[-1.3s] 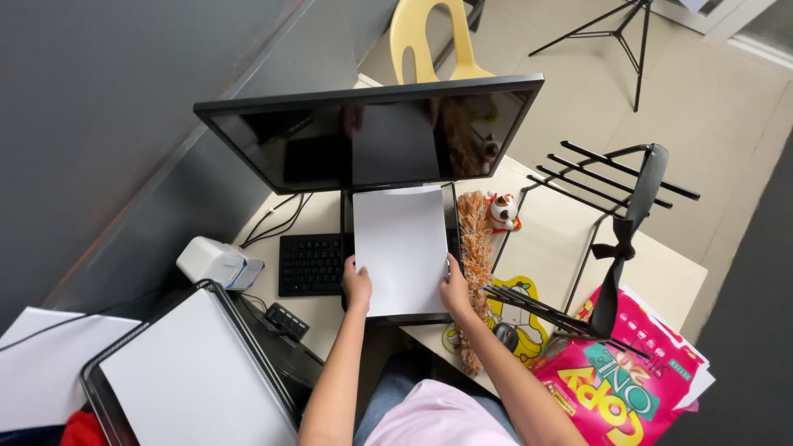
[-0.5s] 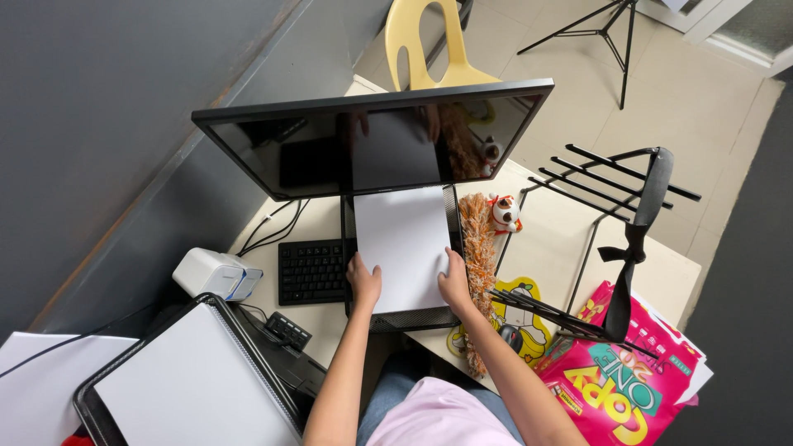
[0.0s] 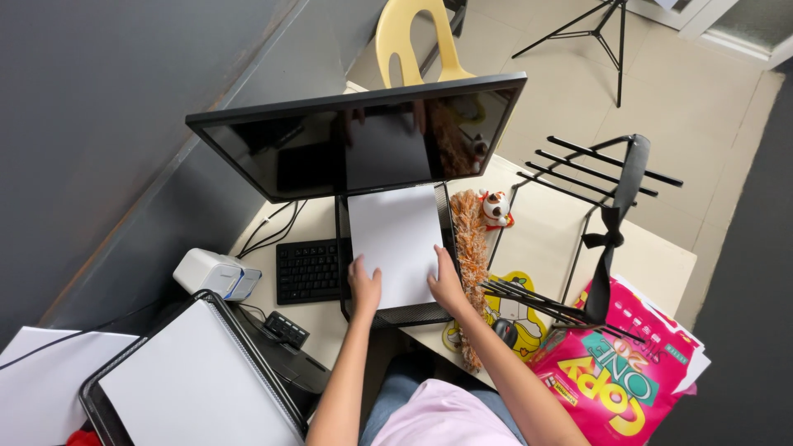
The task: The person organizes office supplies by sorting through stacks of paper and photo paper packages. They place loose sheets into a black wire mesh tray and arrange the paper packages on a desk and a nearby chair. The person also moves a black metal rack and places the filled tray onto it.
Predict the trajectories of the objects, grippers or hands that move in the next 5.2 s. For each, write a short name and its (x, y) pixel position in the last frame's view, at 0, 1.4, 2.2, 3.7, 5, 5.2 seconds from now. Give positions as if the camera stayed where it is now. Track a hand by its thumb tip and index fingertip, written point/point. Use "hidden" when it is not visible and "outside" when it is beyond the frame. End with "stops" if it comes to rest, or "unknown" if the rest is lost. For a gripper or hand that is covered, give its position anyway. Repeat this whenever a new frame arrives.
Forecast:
stack of white paper: (396, 247) (442, 249) stops
stack of white paper: hidden hidden hidden outside (515, 365) (463, 344)
left hand: (378, 268)/(361, 254) (613, 374)/(619, 347) (609, 371)/(617, 343) (688, 320)/(667, 297) (461, 369)/(456, 370) (421, 364)/(415, 355)
right hand: (430, 273)/(436, 243) (663, 325)/(668, 308) (704, 335)/(703, 318) outside (578, 386)/(570, 373) (509, 362)/(506, 335)

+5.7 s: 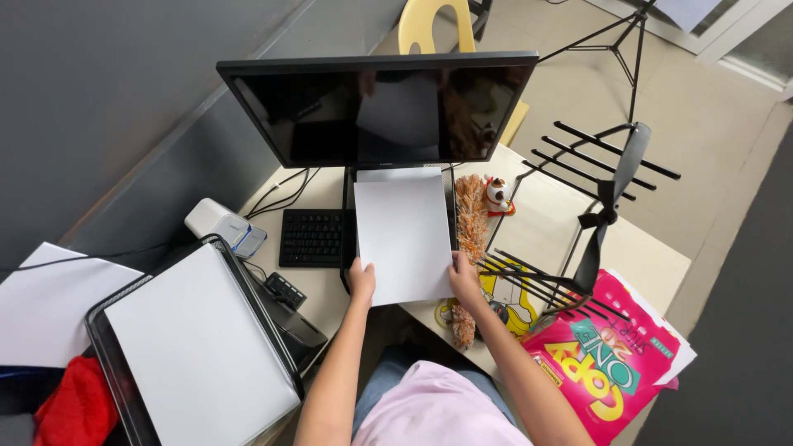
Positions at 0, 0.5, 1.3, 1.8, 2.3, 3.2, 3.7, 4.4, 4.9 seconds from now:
stack of white paper: (403, 240) (401, 229) (399, 227) (407, 217) stops
stack of white paper: hidden hidden hidden hidden hidden hidden hidden (631, 273) (741, 300)
left hand: (370, 262)/(367, 257) (364, 252)/(359, 240) (375, 252)/(357, 240) (403, 271)/(401, 263) (526, 355)/(525, 341) (587, 361)/(585, 335) (591, 358)/(585, 334) (586, 364)/(582, 337) (624, 317)/(612, 276)
right hand: (447, 265)/(449, 254) (445, 256)/(447, 247) (433, 261)/(448, 239) (434, 278)/(436, 260) (554, 341)/(547, 333) (648, 315)/(647, 304) (648, 314)/(647, 302) (659, 309)/(660, 298) outside

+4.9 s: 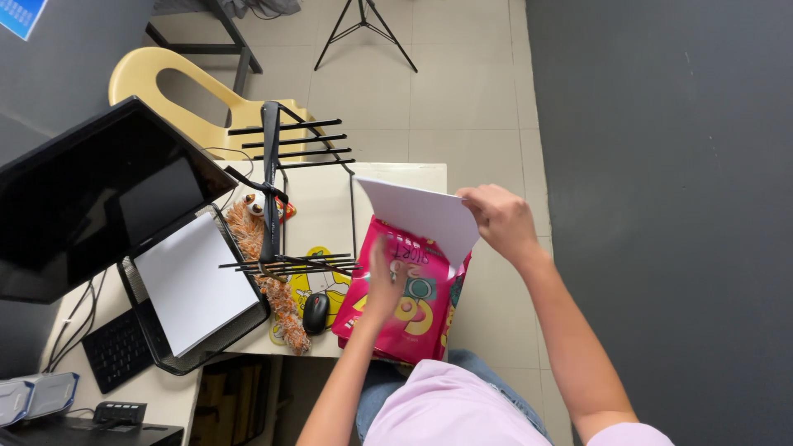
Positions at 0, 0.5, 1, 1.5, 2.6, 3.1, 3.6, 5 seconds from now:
stack of white paper: (424, 218) (422, 239) (416, 253) (408, 258) (252, 348) (240, 292) (232, 275) (233, 288)
left hand: (407, 267)/(385, 238) (377, 240)/(373, 234) (369, 266)/(363, 259) (371, 282)/(360, 266) (236, 387)/(226, 384) (213, 324)/(203, 320) (220, 302)/(192, 301) (194, 315)/(202, 305)
right hand: (469, 205)/(459, 197) (486, 224)/(470, 219) (459, 256)/(460, 231) (452, 266)/(452, 247) (306, 343)/(302, 325) (276, 282)/(276, 269) (268, 272)/(268, 243) (255, 273)/(273, 259)

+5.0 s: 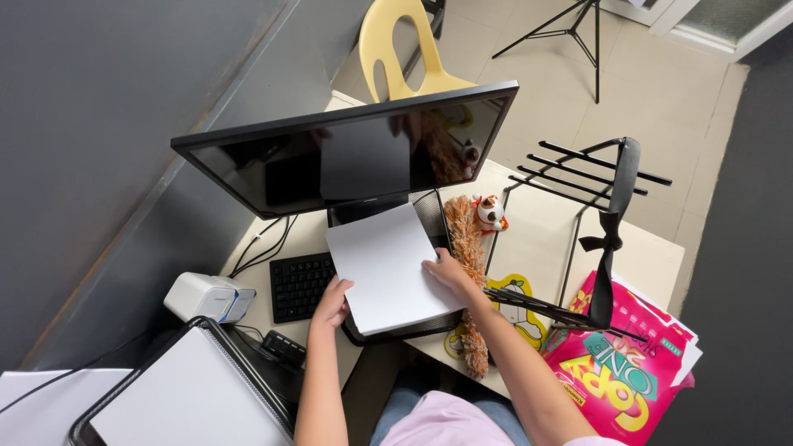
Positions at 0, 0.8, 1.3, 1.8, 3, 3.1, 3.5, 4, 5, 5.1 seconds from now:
stack of white paper: (393, 268) (389, 253) (393, 260) (395, 260) (396, 250) (396, 251) (393, 248) (396, 244) (391, 265) (390, 262)
left hand: (350, 281)/(354, 271) (347, 279)/(342, 267) (353, 272)/(332, 243) (323, 254)/(334, 241) (359, 262)/(350, 248) (359, 262)/(351, 250) (358, 259)/(350, 246) (357, 258)/(348, 245) (358, 276)/(341, 269) (357, 272)/(341, 266)
right hand: (423, 263)/(437, 251) (435, 267)/(441, 254) (427, 268)/(438, 247) (421, 271)/(437, 246) (427, 269)/(439, 239) (424, 269)/(444, 237) (462, 241)/(442, 244) (429, 263)/(440, 233) (423, 257)/(432, 262) (422, 253)/(431, 257)

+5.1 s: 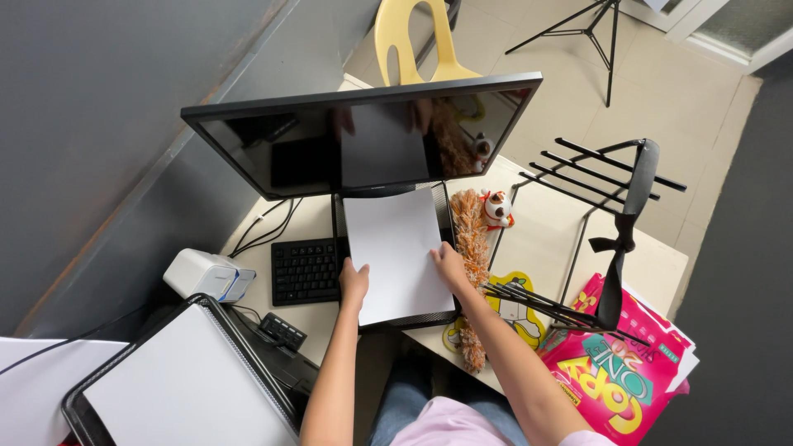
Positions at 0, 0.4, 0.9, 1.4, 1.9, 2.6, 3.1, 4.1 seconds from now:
black wire mesh tray: (395, 259) (395, 259) (395, 259) (395, 259) (396, 258) (396, 272) (392, 298) outside
stack of white paper: (398, 256) (396, 252) (398, 247) (396, 245) outside stops
left hand: (366, 264)/(350, 257) (364, 261)/(352, 253) (365, 256)/(349, 243) (363, 266)/(339, 247) (344, 285)/(335, 275) (338, 285)/(329, 285) (328, 317)/(319, 317) outside
right hand: (431, 249)/(440, 254) (436, 248)/(441, 241) (438, 250)/(443, 236) (438, 251)/(446, 236) (446, 260)/(460, 255) (449, 273)/(459, 274) (454, 289)/(460, 297) outside

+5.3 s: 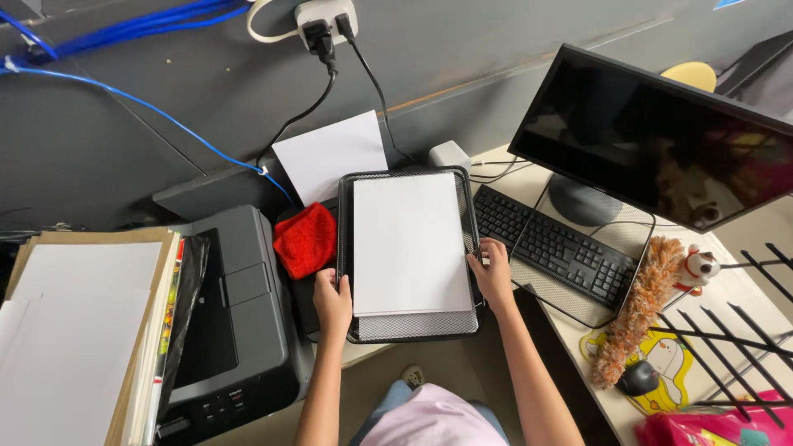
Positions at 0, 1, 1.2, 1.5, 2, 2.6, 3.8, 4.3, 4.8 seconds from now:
pile of brown envelopes and white sheets: (81, 341) (81, 341) (81, 341) (81, 341) (81, 341) (61, 348) stops
left hand: (345, 276)/(335, 274) (329, 350)/(321, 336) (289, 401)/(283, 388) outside outside outside/(52, 441) outside outside/(41, 445) outside/(28, 442)
right hand: (468, 255)/(475, 250) (410, 299)/(406, 268) (363, 340)/(350, 319) (285, 390)/(269, 384) (178, 403)/(160, 391) (176, 396)/(161, 393) (160, 391)/(158, 395) (134, 407)/(152, 389) (114, 383)/(124, 358)

